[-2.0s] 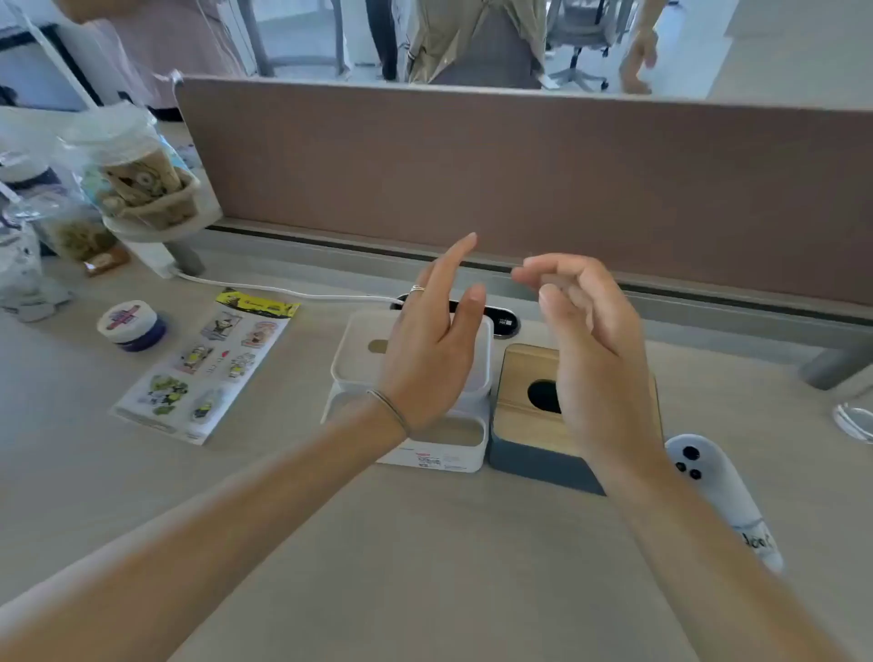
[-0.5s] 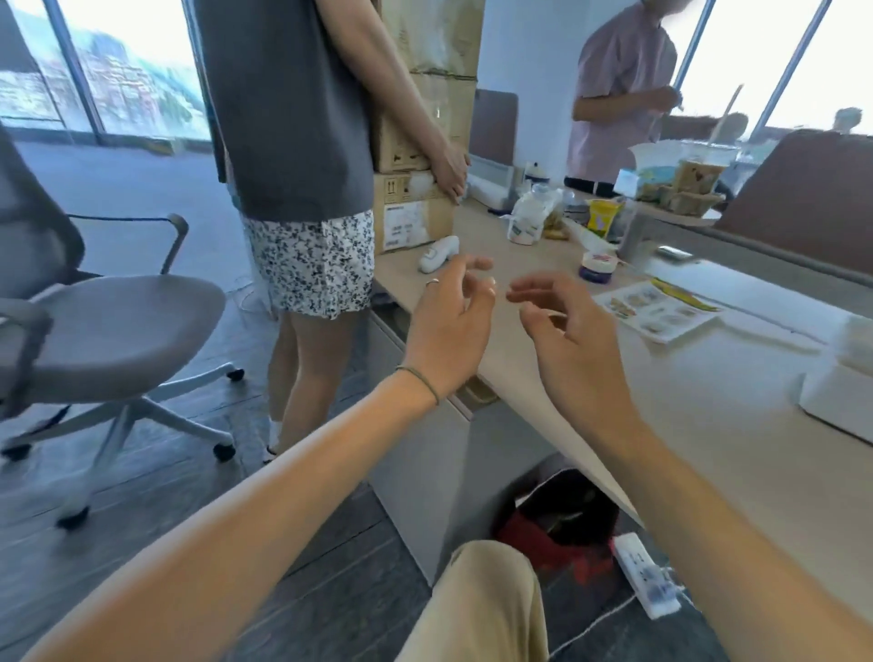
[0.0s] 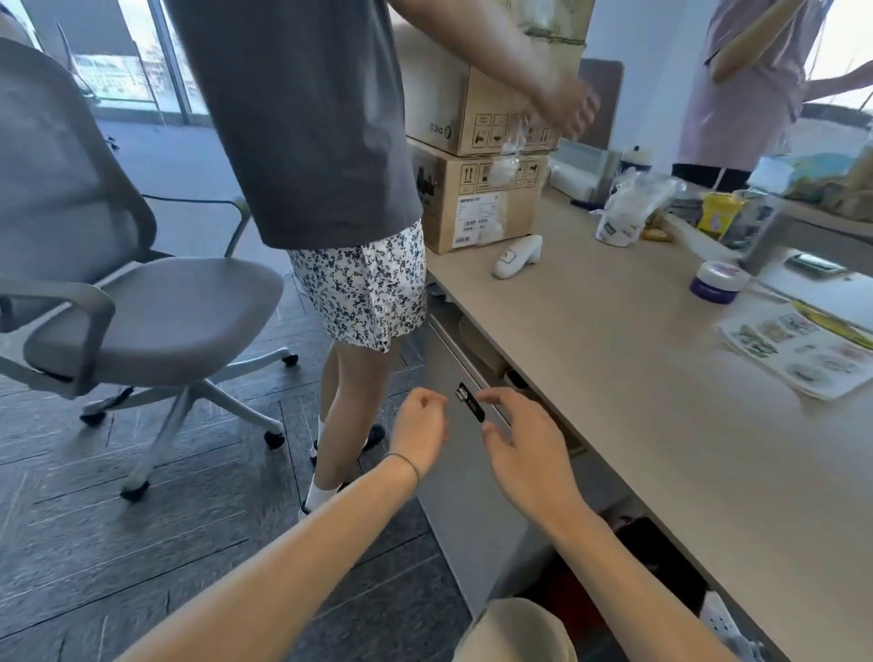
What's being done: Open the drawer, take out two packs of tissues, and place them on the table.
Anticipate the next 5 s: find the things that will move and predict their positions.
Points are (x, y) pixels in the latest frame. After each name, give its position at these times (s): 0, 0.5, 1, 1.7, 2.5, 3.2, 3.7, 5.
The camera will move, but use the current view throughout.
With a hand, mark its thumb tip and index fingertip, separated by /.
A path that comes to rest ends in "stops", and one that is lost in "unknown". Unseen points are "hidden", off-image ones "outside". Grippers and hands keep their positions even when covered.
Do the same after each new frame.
beige desk drawer: (461, 416) (464, 421) (463, 421) (428, 441) (370, 479) stops
green tissue pack: hidden hidden hidden hidden (418, 413) (434, 407) (414, 411) (448, 322)
green tissue pack: hidden hidden hidden hidden (470, 454) (420, 467) (424, 463) (563, 426)
left hand: (437, 399)/(447, 404) (460, 396)/(470, 409) (460, 398)/(468, 409) (382, 425)/(386, 442) (233, 475)/(241, 493) (427, 403)/(419, 380) (415, 444)/(409, 377) (471, 344)/(425, 294)
right hand: (485, 425)/(474, 394) (501, 429)/(493, 378) (507, 430)/(494, 380) (443, 458)/(423, 429) (404, 465)/(402, 443) (415, 469)/(433, 457) (402, 487)/(440, 439) (516, 462)/(553, 348)

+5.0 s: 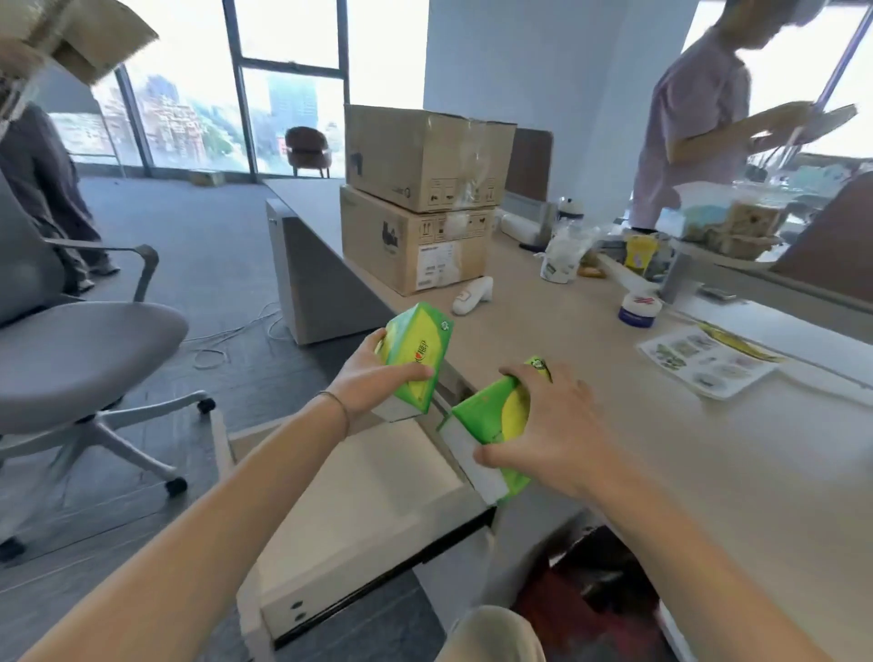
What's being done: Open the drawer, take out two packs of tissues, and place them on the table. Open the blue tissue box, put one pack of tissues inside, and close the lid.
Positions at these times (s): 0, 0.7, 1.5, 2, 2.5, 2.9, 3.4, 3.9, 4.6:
green tissue pack: (415, 355) (691, 406) stops
green tissue pack: (502, 423) (837, 493) outside stops
left hand: (434, 370)/(394, 331) (721, 439)/(676, 357) outside outside outside outside outside outside unknown
right hand: (472, 457)/(497, 369) (810, 505)/(800, 418) outside outside outside outside outside outside unknown

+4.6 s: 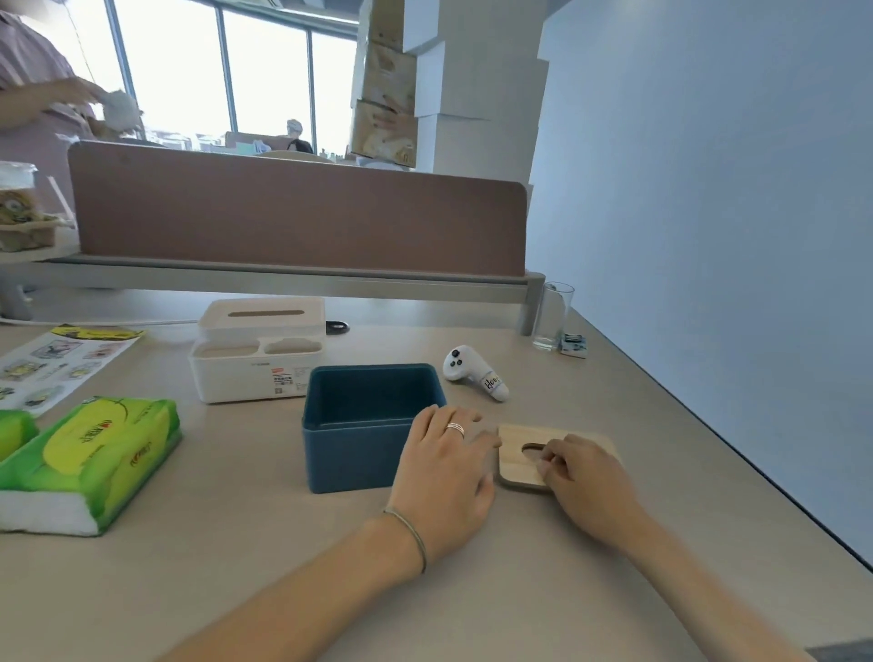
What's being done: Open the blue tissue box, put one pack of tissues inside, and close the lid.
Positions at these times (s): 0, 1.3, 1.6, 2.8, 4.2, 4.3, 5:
green tissue pack: (89, 461) (92, 436) (97, 427) (378, 382) (370, 403) stops
slotted wooden lid: (548, 455) (524, 458) (524, 458) (524, 458) (553, 462) (555, 463) (473, 381)
left hand: (488, 475)/(494, 447) (141, 475)/(110, 412) (136, 442)/(123, 384) (360, 413)/(398, 356) (530, 511)/(531, 414) (537, 505)/(537, 406) (451, 419)/(441, 327)
right hand: (542, 462)/(541, 470) (207, 390)/(190, 388) (214, 391)/(191, 377) (389, 404)/(399, 331) (598, 465)/(584, 466) (599, 464)/(587, 466) (515, 437)/(500, 336)

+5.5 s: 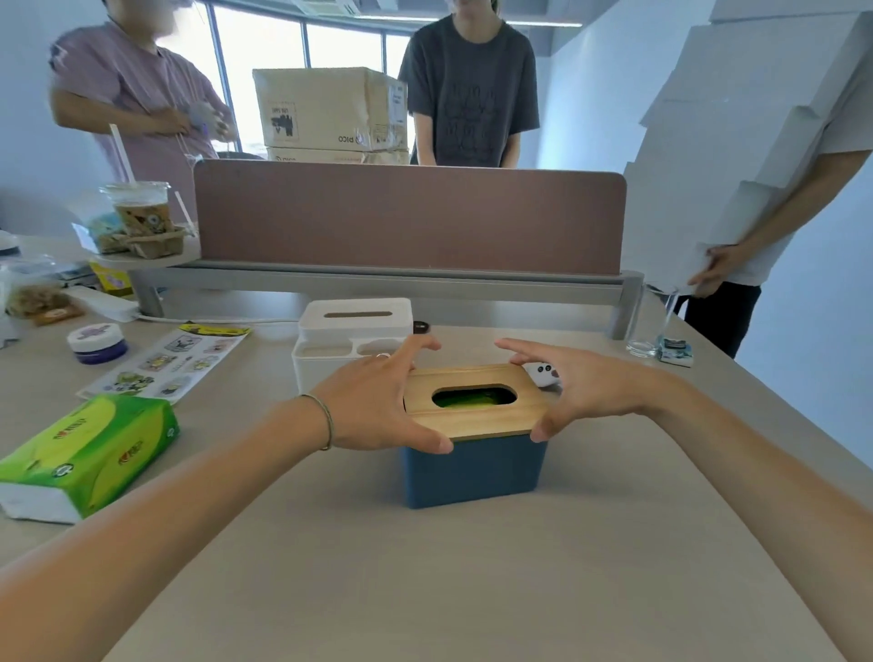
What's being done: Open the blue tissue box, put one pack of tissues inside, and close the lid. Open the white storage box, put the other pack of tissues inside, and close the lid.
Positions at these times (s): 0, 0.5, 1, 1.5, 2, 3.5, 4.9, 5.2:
green tissue pack: (473, 400) (473, 400) (473, 400) (473, 400) (459, 395) (480, 311) (489, 298) hidden
blue tissue box: (475, 464) (475, 464) (475, 464) (475, 464) (465, 450) (486, 362) (481, 339) (492, 339)
slotted wooden lid: (475, 397) (469, 400) (469, 403) (468, 397) (463, 391) (482, 315) (480, 305) (487, 309)
left hand: (453, 448)/(442, 347) (447, 450)/(436, 352) (444, 450)/(436, 366) (439, 439)/(415, 360) (421, 407)/(399, 363) (445, 321)/(445, 291) (467, 293)/(468, 279) (365, 310)/(366, 290)
right hand: (532, 439)/(496, 342) (526, 437)/(489, 350) (525, 441)/(485, 357) (515, 434)/(488, 370) (510, 405)/(507, 364) (517, 325)/(524, 288) (487, 307)/(482, 279) (416, 331)/(409, 301)

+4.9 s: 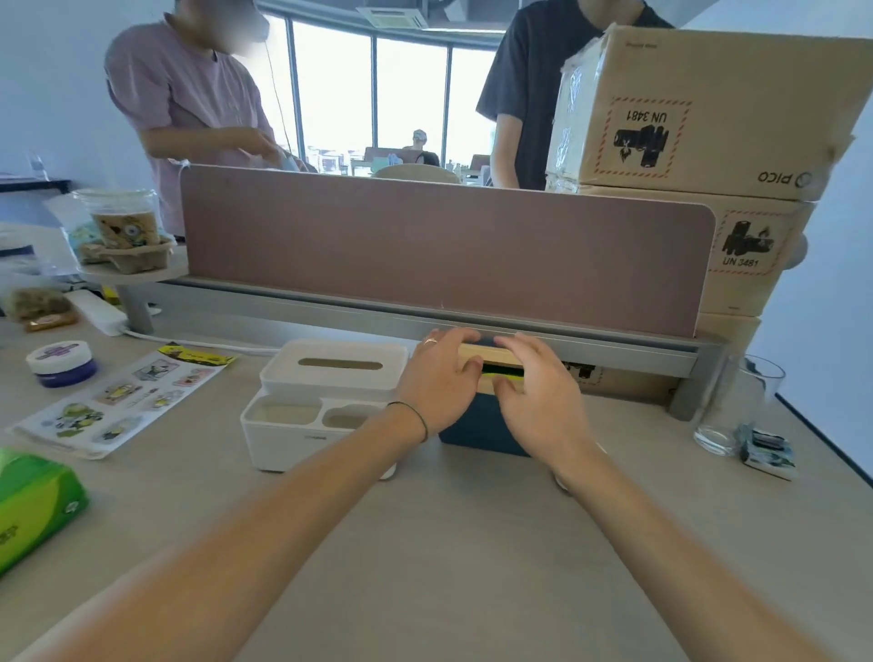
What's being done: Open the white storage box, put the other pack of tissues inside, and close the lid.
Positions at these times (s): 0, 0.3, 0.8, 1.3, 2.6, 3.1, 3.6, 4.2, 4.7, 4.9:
white storage box: (321, 434) (321, 434) (321, 465) (322, 506) (305, 509) (308, 494) stops
white slotted lid: (331, 384) (331, 384) (331, 395) (325, 427) (349, 409) (531, 541) (570, 620) stops
left hand: (475, 354)/(480, 334) (337, 366)/(345, 339) (280, 387)/(286, 365) (226, 422)/(231, 395) (254, 398)/(266, 361) (474, 573)/(484, 513) (520, 657)/(525, 591) (408, 513)/(418, 489) (40, 504)/(65, 468) outside
right hand: (500, 377)/(497, 337) (396, 405)/(395, 361) (371, 416)/(375, 377) (363, 422)/(355, 398) (288, 424)/(308, 375) (483, 572)/(486, 504) (523, 652)/(527, 588) (413, 490)/(424, 444) (69, 492)/(106, 448) (35, 494)/(57, 453)

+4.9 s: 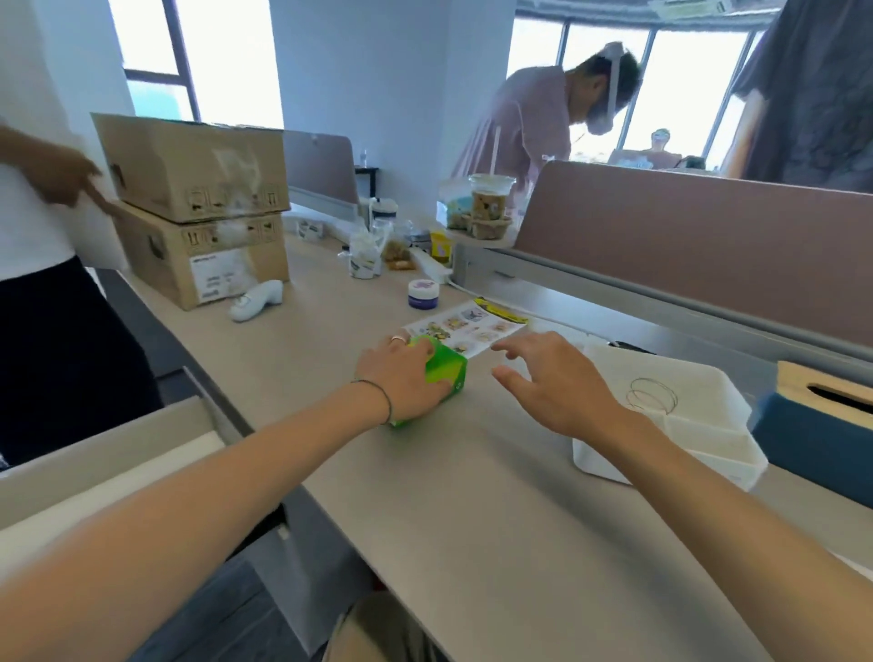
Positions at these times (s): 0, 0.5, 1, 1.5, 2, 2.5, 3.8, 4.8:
green tissue pack: (430, 375) (431, 372) (599, 340) (676, 368) (671, 383) (685, 381) stops
white slotted lid: outside outside outside outside outside outside (866, 550) (658, 390)
left hand: (451, 381)/(430, 351) (445, 390)/(422, 334) (598, 372)/(611, 292) (672, 394)/(689, 324) (662, 409)/(680, 344) (776, 438)/(807, 378) (870, 541)/outside (642, 395)/(645, 370)
right hand: (496, 364)/(495, 344) (517, 366)/(509, 338) (631, 382)/(631, 270) (702, 406)/(700, 315) (685, 420)/(681, 346) (814, 462)/(816, 382) outside (704, 401)/(692, 373)

